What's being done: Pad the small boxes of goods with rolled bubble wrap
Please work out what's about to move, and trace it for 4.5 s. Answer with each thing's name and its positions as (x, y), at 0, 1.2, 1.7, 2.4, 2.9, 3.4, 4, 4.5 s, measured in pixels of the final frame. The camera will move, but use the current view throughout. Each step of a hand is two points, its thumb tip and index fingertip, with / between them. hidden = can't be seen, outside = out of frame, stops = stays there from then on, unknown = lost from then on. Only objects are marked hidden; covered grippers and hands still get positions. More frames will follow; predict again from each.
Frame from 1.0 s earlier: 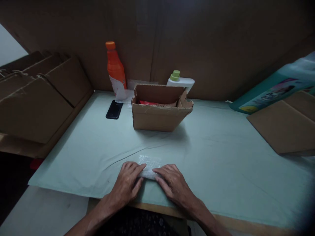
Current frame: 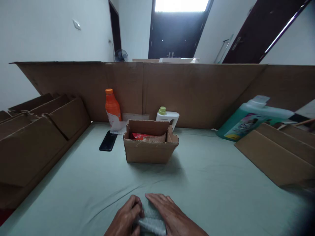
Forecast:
bubble wrap strip: (152, 226) (149, 147) (120, 134) (74, 115) stops
small open cardboard box: (150, 145) (150, 144) (151, 142) (162, 149) (72, 192) (59, 158) (79, 123) (80, 120)
left hand: (133, 229)/(142, 220) (132, 153)/(137, 151) (132, 141)/(135, 132) (141, 163)/(133, 144) (59, 228)/(50, 222) (70, 197)/(50, 186) (93, 137)/(78, 135) (90, 133)/(77, 131)
right hand: outside/(145, 197) (157, 144)/(154, 145) (149, 134)/(158, 142) (170, 160)/(172, 159) (103, 184)/(102, 162) (88, 161)/(88, 148) (93, 163)/(88, 151) (93, 164)/(90, 154)

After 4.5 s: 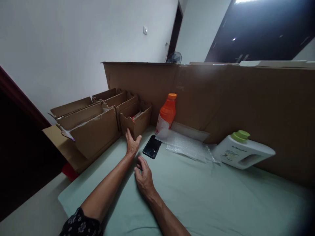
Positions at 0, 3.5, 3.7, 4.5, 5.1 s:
small open cardboard box: hidden (242, 221) (243, 226) (238, 204) (238, 204)
bubble wrap strip: hidden hidden (136, 202) (138, 190) (126, 219)
right hand: (136, 169)/(135, 156) outside outside outside (153, 220)/(151, 222)

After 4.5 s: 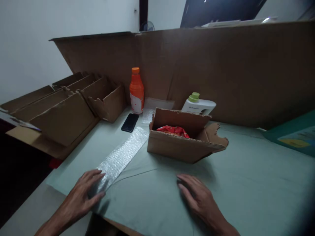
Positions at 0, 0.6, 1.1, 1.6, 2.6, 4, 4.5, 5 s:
small open cardboard box: (182, 138) (182, 138) (182, 138) (177, 130) (174, 126) stops
bubble wrap strip: (121, 157) (113, 177) (165, 203) (168, 200) (154, 204) (155, 192) (153, 196) (153, 207)
left hand: (102, 188)/(105, 174) (78, 207)/(83, 204) (129, 218)/(137, 213) (156, 139)/(155, 129) outside/(135, 207) (143, 201)/(150, 195) (141, 203)/(148, 193) (140, 206)/(146, 194)
right hand: (183, 185)/(176, 177) (130, 170)/(130, 172) (204, 216)/(201, 200) (188, 148)/(189, 141) (178, 184)/(173, 166) (165, 227)/(161, 210) (162, 218)/(159, 204) (161, 228)/(158, 210)

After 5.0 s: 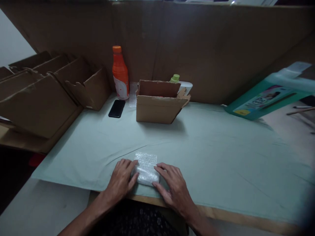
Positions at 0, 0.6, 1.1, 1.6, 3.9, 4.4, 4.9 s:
small open cardboard box: (159, 104) (159, 104) (163, 104) (163, 128) (75, 115) (63, 116) (63, 116)
bubble wrap strip: (146, 170) (149, 180) (192, 148) (204, 115) (69, 96) stops
left hand: (136, 172)/(139, 163) (142, 176)/(135, 157) (150, 104)/(156, 95) (146, 137)/(155, 138) unknown
right hand: (153, 182)/(150, 171) (156, 182)/(154, 166) (198, 150)/(193, 148) (205, 113)/(203, 110) (92, 120)/(91, 107) (108, 132)/(103, 129) (145, 107)/(146, 103)

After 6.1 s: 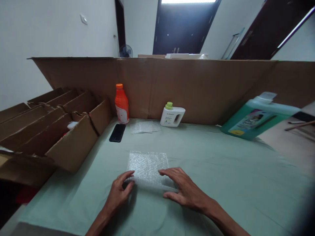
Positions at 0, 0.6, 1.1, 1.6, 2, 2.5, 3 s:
small open cardboard box: (62, 143) (62, 143) (62, 143) (62, 143) (62, 143) (68, 138) (62, 152)
bubble wrap sheet: (148, 170) (149, 163) (149, 126) (148, 125) (145, 124) stops
left hand: (130, 181)/(133, 172) (132, 163)/(129, 156) (137, 127)/(132, 118) (146, 133)/(147, 127) (136, 150)/(136, 134) (64, 158)/(33, 157) (53, 172)/(41, 171)
right hand: (163, 191)/(157, 174) (165, 163)/(165, 158) (162, 124)/(164, 120) (159, 142)/(158, 138) (158, 139)/(158, 137) (97, 130)/(88, 119) (75, 141)/(72, 139)

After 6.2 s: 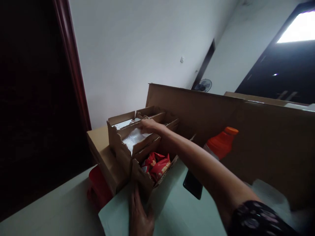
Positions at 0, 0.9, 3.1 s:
small open cardboard box: (154, 170) (161, 174) (161, 174)
folded bubble wrap piece: (135, 138) (246, 201) (269, 216)
bubble wrap roll: (124, 123) (124, 123) (168, 116)
left hand: (147, 201)/(136, 183) (161, 177)/(173, 159) (202, 122)/(192, 121)
right hand: (140, 128)/(143, 127) (243, 201)/(239, 195) (244, 205)/(239, 193)

